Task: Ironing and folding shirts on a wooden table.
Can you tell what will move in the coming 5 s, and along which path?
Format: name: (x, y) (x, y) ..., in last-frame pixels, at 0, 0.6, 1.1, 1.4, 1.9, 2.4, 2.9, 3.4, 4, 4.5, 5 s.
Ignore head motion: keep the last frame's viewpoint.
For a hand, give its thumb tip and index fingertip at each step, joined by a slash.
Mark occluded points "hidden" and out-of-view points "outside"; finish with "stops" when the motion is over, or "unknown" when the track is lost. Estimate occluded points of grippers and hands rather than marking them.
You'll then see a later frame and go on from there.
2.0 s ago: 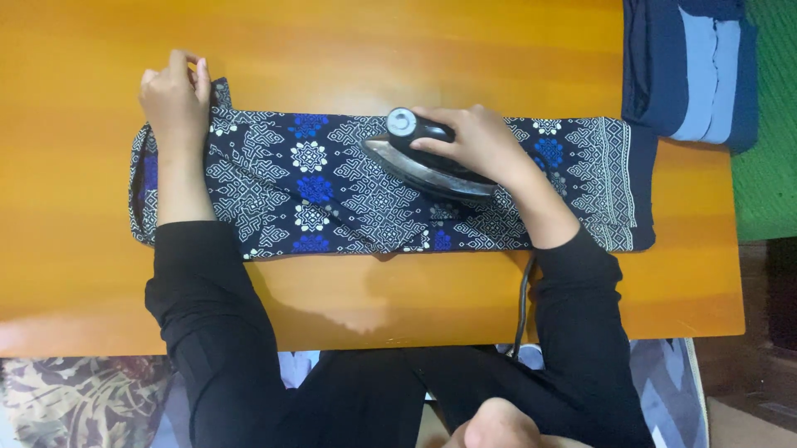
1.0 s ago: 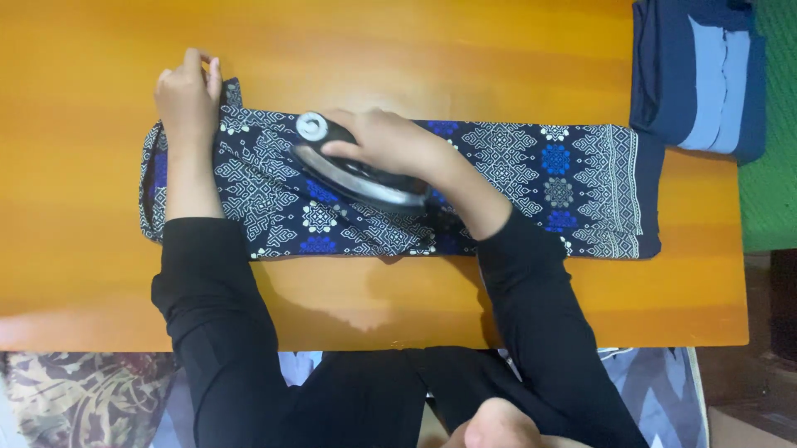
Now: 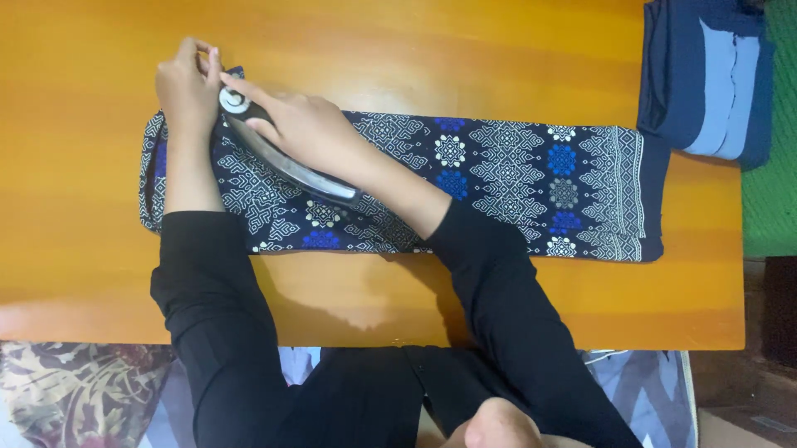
black and silver clothes iron: (284, 152) (380, 234) (339, 209) (275, 170) (397, 177) (474, 205) (617, 214) (714, 266) (742, 274) stops
left hand: (213, 53)/(209, 55) (209, 53)/(205, 59) (203, 53)/(203, 58) (202, 54)/(201, 57) (201, 55)/(198, 58) (203, 56)/(200, 60) (204, 56)/(200, 62) (202, 54)/(199, 60) (183, 33)/(190, 45) (310, 80)/(304, 78) (419, 217)/(424, 163)
right hand: (254, 122)/(226, 73) (365, 220)/(341, 178) (309, 186)/(291, 140) (239, 141)/(217, 99) (383, 143)/(380, 101) (477, 174)/(483, 129) (634, 183)/(659, 148) (757, 238)/(790, 220) (627, 196)/(661, 194) (626, 210)/(653, 216) (661, 205)/(689, 184)

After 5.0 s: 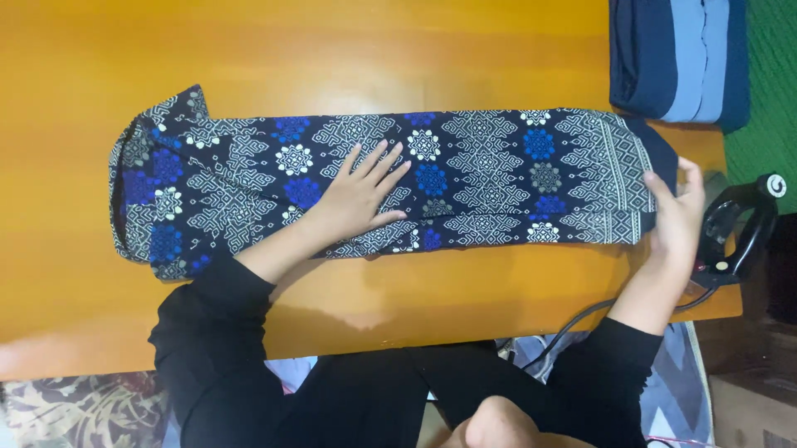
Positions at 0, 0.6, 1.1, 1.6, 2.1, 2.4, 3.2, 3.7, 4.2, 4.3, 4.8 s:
navy floral batik shirt: (380, 183) (319, 192) (308, 188) (310, 189) (310, 190) (310, 190) (332, 184) (561, 137) (516, 130) (494, 123) (475, 130)
left hand: (405, 216)/(405, 162) (375, 225)/(396, 177) (354, 175)/(350, 186) (383, 181)/(372, 164) (381, 192)/(370, 176) (374, 175)/(363, 173) (362, 144)/(349, 145) (354, 145)/(350, 131) (389, 188)/(400, 155) stops
right hand: (643, 181)/(668, 158) (436, 243)/(426, 199) (434, 201)/(431, 177) (433, 196)/(430, 171) (447, 180)/(447, 176) (490, 147)/(501, 134) (505, 157)/(503, 159) (729, 117)/(756, 106) (583, 105)/(574, 89) (538, 120)/(531, 83) (517, 101)/(537, 66)

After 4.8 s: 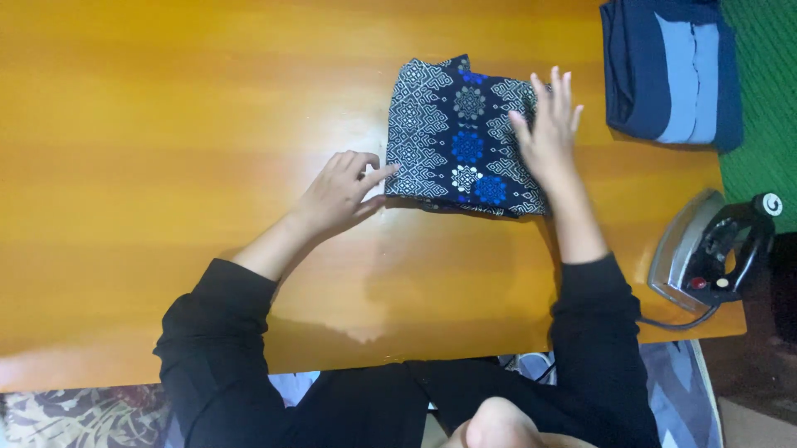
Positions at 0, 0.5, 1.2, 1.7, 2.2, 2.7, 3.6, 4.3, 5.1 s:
navy floral batik shirt: (468, 143) (470, 142) (513, 80) (416, 132) (414, 136) (417, 134) (420, 134) (419, 131) (179, 78)
left hand: (389, 198)/(396, 164) (389, 214)/(405, 188) (391, 210)/(398, 162) (339, 137)/(338, 118) (355, 167)/(338, 163) (352, 158)/(352, 155) (350, 167)/(344, 150) (355, 156)/(361, 146) (84, 108)/(89, 104)
right hand: (509, 114)/(528, 80) (542, 113)/(556, 135) (557, 67)/(579, 20) (414, 203)/(398, 192) (463, 154)/(485, 158) (470, 148)/(466, 152) (484, 127)/(493, 142) (477, 122)/(474, 142) (475, 129)/(474, 141)

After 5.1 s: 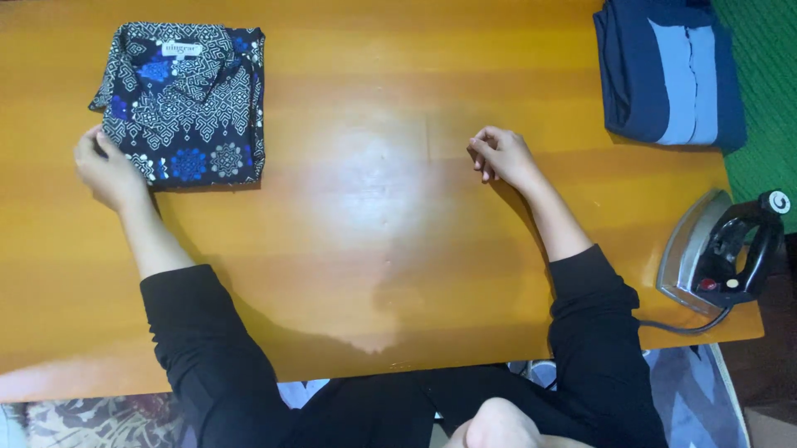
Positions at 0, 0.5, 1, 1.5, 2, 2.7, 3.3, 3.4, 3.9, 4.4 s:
navy floral batik shirt: (184, 106) (165, 92) stops
blue shirt with light blue panel: (670, 75) (670, 75) (676, 75) (453, 195) (446, 203) (445, 219) (453, 256) (454, 257) (450, 251) (468, 122)
left hand: (99, 136)/(104, 132) (196, 118)/(161, 87) (274, 131)/(277, 112) (290, 133)/(284, 106) (391, 192)/(361, 142) (374, 216)/(380, 166) (388, 261)/(435, 264) (387, 260)/(435, 264) (385, 256)/(431, 259) (214, 123)/(212, 89)
right hand: (473, 141)/(473, 152) (568, 103)/(583, 83) (605, 119)/(625, 95) (413, 274)/(407, 243) (470, 166)/(477, 141) (478, 171)/(513, 111) (461, 194)/(453, 166) (459, 176)/(464, 136) (472, 162)/(478, 115) (620, 98)/(619, 85)

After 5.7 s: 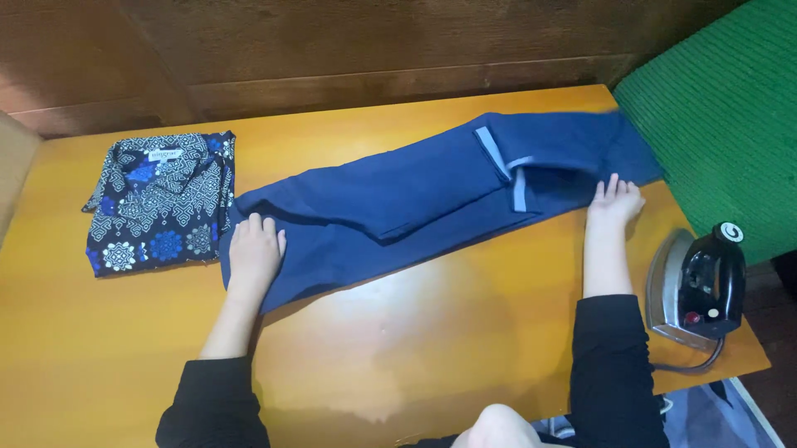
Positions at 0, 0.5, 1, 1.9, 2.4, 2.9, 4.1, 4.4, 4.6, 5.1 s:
blue shirt with light blue panel: (430, 202) (428, 198) (420, 198) (417, 242) (418, 244) (418, 243) (418, 167) (421, 75) (423, 130) (392, 210)
left hand: (283, 232)/(267, 232) (294, 229)/(271, 228) (358, 281)/(353, 260) (319, 330)/(317, 325) (310, 261)/(328, 225) (309, 266)/(328, 235) (224, 84)/(233, 80) (175, 58)/(180, 45) (199, 186)/(215, 174) (244, 291)/(248, 275)
right hand: (631, 176)/(636, 181) (531, 174)/(569, 144) (547, 170)/(558, 161) (616, 172)/(616, 165) (585, 186)/(577, 175) (583, 184)/(578, 176) (653, 48)/(631, 48) (768, 71)/(736, 30) (713, 142)/(700, 126) (609, 258)/(598, 242)

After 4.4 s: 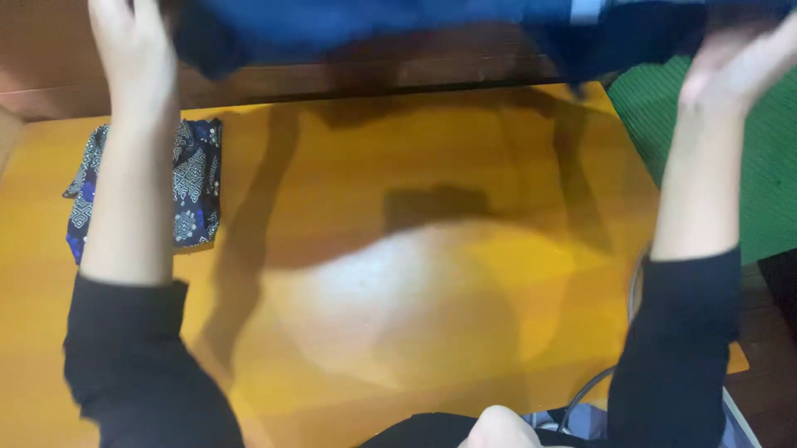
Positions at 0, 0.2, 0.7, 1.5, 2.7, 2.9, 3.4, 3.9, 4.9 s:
black and silver clothes iron: (636, 292) (636, 292) (636, 292) (636, 292) (596, 292) (553, 281) (533, 241) (612, 238) (488, 175)
blue shirt with light blue panel: (423, 25) (423, 86) (391, 181) (399, 232) stops
left hand: (153, 7)/outside (185, 151)/(202, 138) (238, 264)/(242, 248) (240, 323)/(242, 319) (228, 293)/(221, 299) (229, 294)/(222, 299) (226, 296)/(220, 301) (222, 301)/(218, 306) (215, 293)/(206, 271)
right hand: outside (735, 114)/(723, 97) (614, 238)/(603, 221) (653, 277)/(662, 256) (616, 294)/(621, 236) (562, 274)/(558, 226) (545, 226)/(538, 191) (623, 220)/(636, 185) (485, 150)/(486, 129)

